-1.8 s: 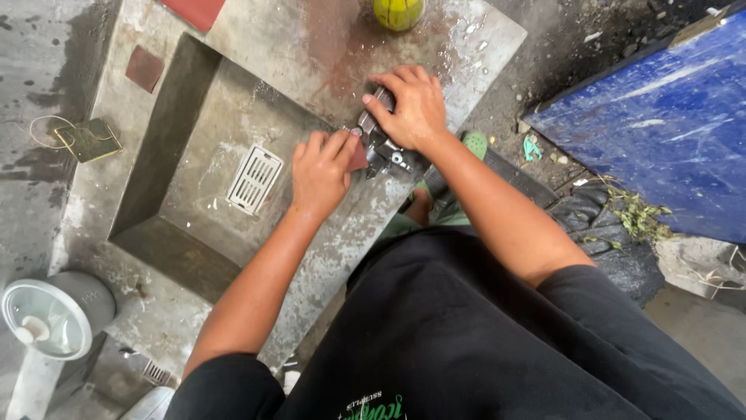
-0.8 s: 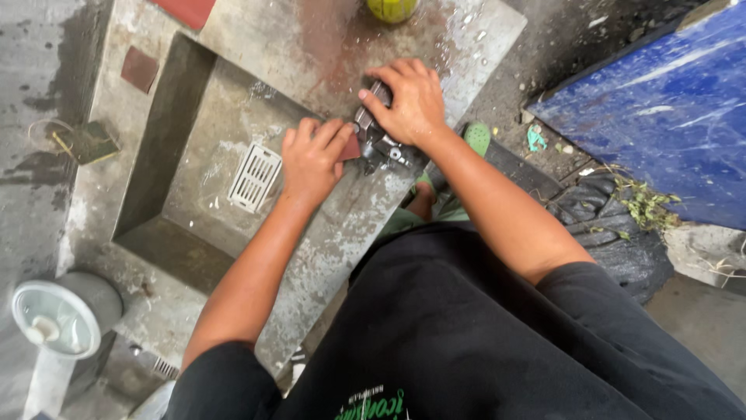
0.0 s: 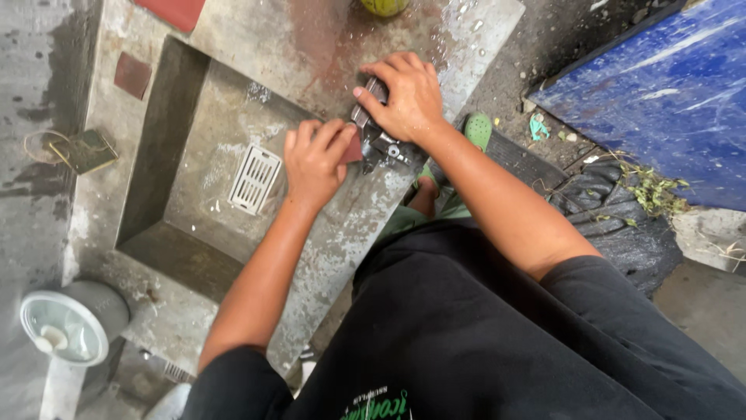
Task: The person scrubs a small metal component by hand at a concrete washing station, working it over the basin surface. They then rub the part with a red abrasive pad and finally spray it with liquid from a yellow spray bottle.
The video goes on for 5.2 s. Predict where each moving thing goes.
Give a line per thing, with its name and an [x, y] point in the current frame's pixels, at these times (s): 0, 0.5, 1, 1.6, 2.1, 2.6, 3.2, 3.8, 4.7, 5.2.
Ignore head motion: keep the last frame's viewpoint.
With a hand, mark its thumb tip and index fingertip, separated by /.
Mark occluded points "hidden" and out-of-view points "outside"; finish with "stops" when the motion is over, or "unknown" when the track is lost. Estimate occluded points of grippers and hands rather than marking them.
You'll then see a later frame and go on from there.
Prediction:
small red abrasive pad: [352, 148] [336, 142] [355, 145] [362, 142] [364, 137] [364, 131] [367, 136] [361, 143] [358, 136] [358, 143]
left hand: [337, 155]/[350, 126] [337, 156]/[353, 131] [334, 154]/[343, 122] [353, 149]/[361, 122] [361, 141]/[367, 118] [360, 139]/[366, 116] [356, 142]/[362, 116] stops

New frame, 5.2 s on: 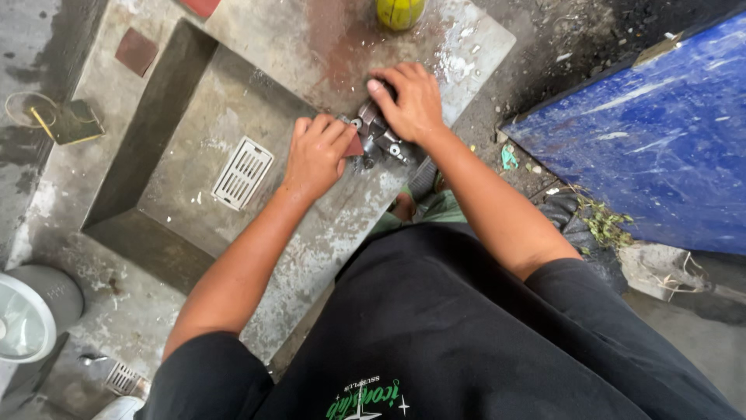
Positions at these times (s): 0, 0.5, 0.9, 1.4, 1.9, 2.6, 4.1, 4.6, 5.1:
yellow spray bottle: [400, 10] [400, 10] [400, 10] [400, 10] [400, 10] [400, 10] [400, 10] [418, 28] [435, 45]
right hand: [358, 76]/[361, 61] [355, 78]/[357, 48] [357, 77]/[357, 57] [438, 44]/[412, 63] [355, 87]/[355, 73] [351, 91]/[355, 73] [347, 88]/[351, 72] unknown

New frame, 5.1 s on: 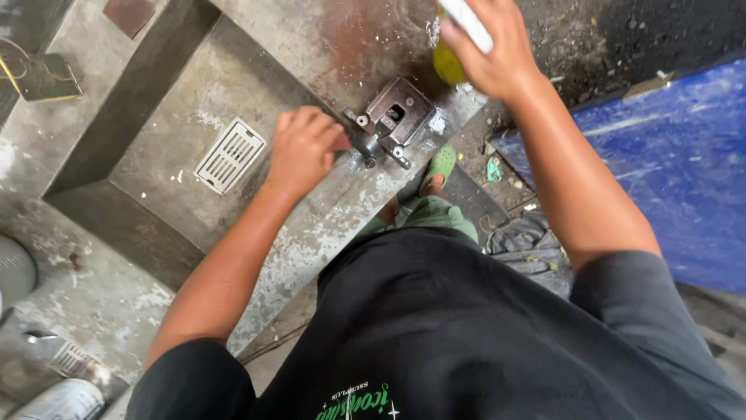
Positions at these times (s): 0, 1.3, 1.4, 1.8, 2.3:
small red abrasive pad: [342, 140] [359, 186] [371, 193] hidden hidden
yellow spray bottle: [452, 54] [431, 178] [433, 188] [411, 208] [395, 216]
left hand: [342, 145]/[352, 123] [381, 189]/[387, 183] [392, 200]/[399, 197] [378, 186]/[390, 178] [373, 199]/[386, 194]
right hand: [447, 23]/[450, 5] [432, 98]/[410, 93] [442, 92]/[409, 114] [433, 121]/[401, 134] [415, 136]/[405, 125]

